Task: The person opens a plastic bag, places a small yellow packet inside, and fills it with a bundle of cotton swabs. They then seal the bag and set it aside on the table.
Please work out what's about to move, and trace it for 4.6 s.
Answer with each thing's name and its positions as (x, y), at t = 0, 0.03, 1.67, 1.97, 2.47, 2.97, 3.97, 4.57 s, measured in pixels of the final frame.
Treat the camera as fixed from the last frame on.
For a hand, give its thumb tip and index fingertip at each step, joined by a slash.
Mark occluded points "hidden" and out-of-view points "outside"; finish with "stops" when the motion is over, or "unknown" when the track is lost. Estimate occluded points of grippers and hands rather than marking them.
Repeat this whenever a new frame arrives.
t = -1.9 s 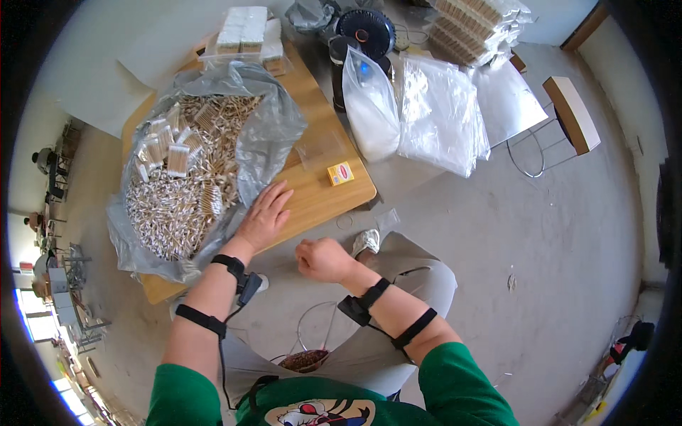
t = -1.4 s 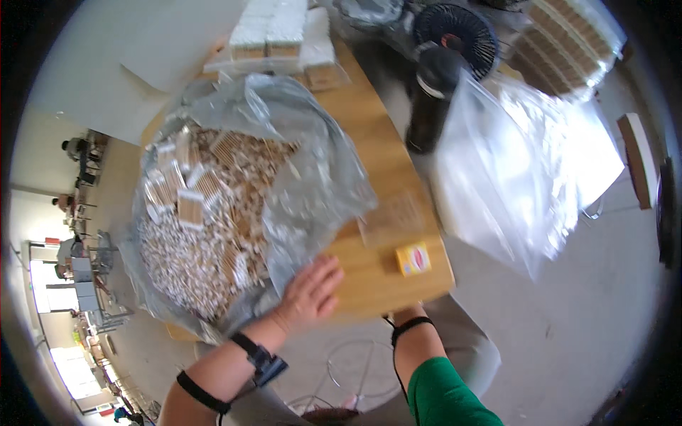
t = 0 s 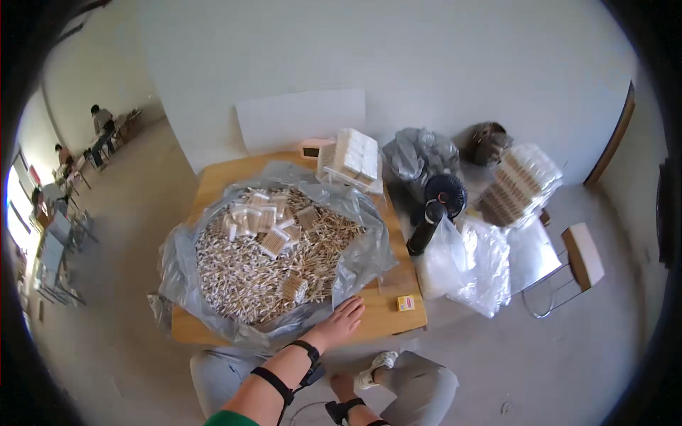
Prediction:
left hand: (359, 324)/(366, 308) (358, 324)/(365, 310) (248, 361)/(251, 355) (248, 350)/(251, 347) (258, 341)/(261, 335) (263, 337)/(267, 331) (269, 328)/(271, 321) (265, 329)/(259, 311)
right hand: (332, 375)/(335, 374) (333, 374)/(335, 373) (499, 331)/(495, 330) (462, 337)/(462, 337) (460, 352)/(458, 350) (486, 336)/(487, 337) (450, 318)/(457, 305) (354, 320)/(355, 307)

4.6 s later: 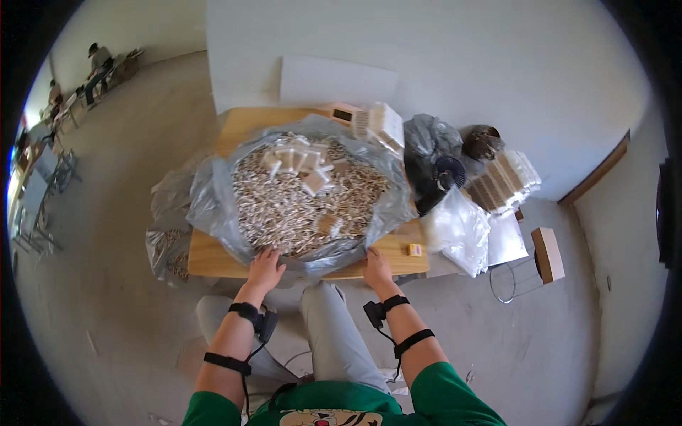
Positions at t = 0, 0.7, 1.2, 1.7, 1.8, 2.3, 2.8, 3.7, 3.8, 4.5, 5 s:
small clear cotton swab bag: (314, 182) (314, 182) (314, 182) (312, 181) (315, 184) (311, 217) (318, 235) (324, 232) (325, 233) (311, 216) (311, 220)
left hand: (283, 267)/(278, 249) (287, 279)/(287, 246) (274, 264)/(281, 251) (277, 265)/(285, 252) (279, 265)/(288, 252) (307, 220)/(307, 227) (313, 237)/(313, 247) (322, 241)/(314, 242) (322, 241)/(314, 242) (312, 223)/(302, 220) (307, 214)/(304, 215)
right hand: (365, 261)/(366, 250) (370, 265)/(370, 250) (367, 265)/(365, 253) (327, 185)/(331, 181) (322, 181)/(326, 181) (321, 219)/(319, 213) (329, 245)/(325, 237) (336, 232)/(335, 224) (334, 233)/(333, 225) (320, 215)/(322, 207) (317, 209)/(317, 212)

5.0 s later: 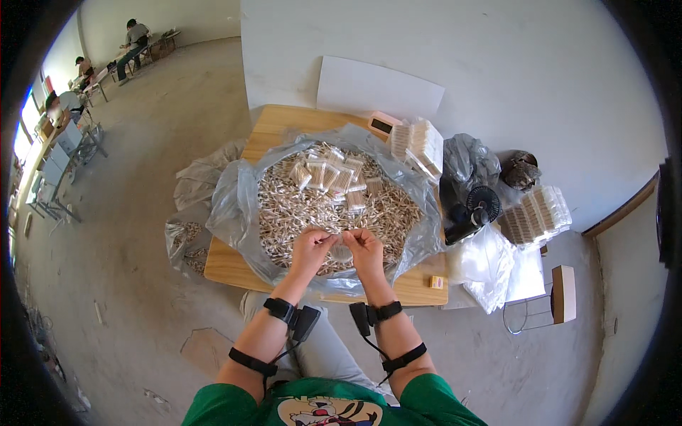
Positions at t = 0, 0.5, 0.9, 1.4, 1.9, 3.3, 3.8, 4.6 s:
small clear cotton swab bag: (340, 249) (339, 246) (339, 255) (330, 241) (337, 245) (316, 258) (323, 264) (384, 286)
left hand: (336, 239)/(332, 238) (327, 234)/(322, 241) (332, 236)/(322, 248) (311, 227)/(300, 239) (335, 227)/(323, 231) (308, 237)/(298, 253) (318, 242)/(308, 257) (384, 269)/(376, 276)
right hand: (347, 234)/(346, 236) (362, 239)/(355, 246) (357, 240)/(352, 249) (368, 223)/(367, 231) (355, 240)/(339, 240) (429, 294)/(427, 291) (437, 291)/(436, 295) (404, 289)/(399, 285)

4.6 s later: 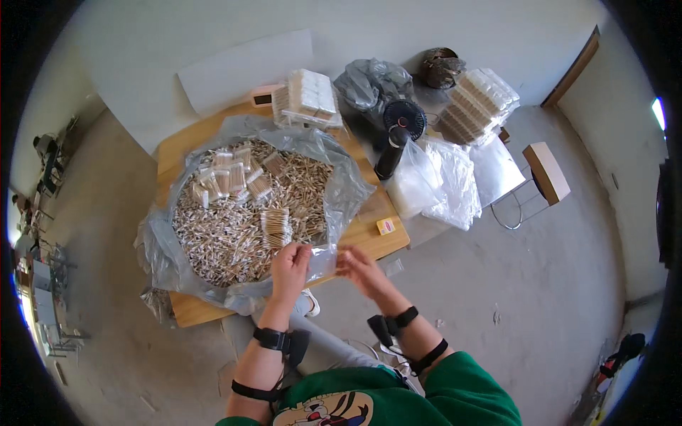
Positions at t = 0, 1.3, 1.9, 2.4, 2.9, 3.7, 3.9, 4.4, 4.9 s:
small clear cotton swab bag: (260, 189) (260, 189) (265, 176) (263, 242) (262, 267) (263, 267) (256, 258) (247, 249) (239, 239)
left hand: (308, 246)/(307, 256) (244, 264)/(221, 246) unknown
right hand: (346, 254)/(341, 250) (309, 204)/(307, 196) (274, 185)/(285, 177) (275, 237)/(281, 229) (276, 274)/(269, 267) (279, 253)/(271, 244) (281, 247)/(276, 240) (268, 239)/(266, 229) (256, 220)/(255, 218)

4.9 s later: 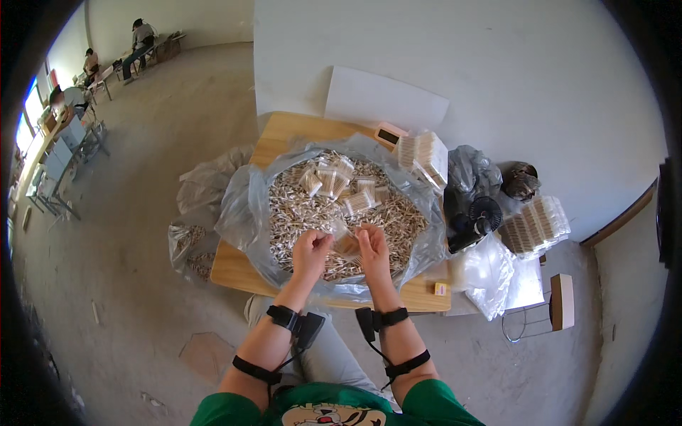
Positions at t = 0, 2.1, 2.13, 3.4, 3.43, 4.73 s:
small clear cotton swab bag: (342, 241) (296, 242) (297, 242) (380, 291) (396, 290) (426, 278)
left hand: (331, 239)/(325, 243) (291, 229)/(286, 237) (292, 229)/(286, 238) (378, 279)/(373, 282) (375, 277)/(369, 277) (318, 270)/(304, 244)
right hand: (360, 233)/(357, 230) (361, 247)/(362, 243) (365, 246)/(367, 242) (412, 299)/(416, 293) (419, 298)/(424, 292) (459, 238)/(477, 235)

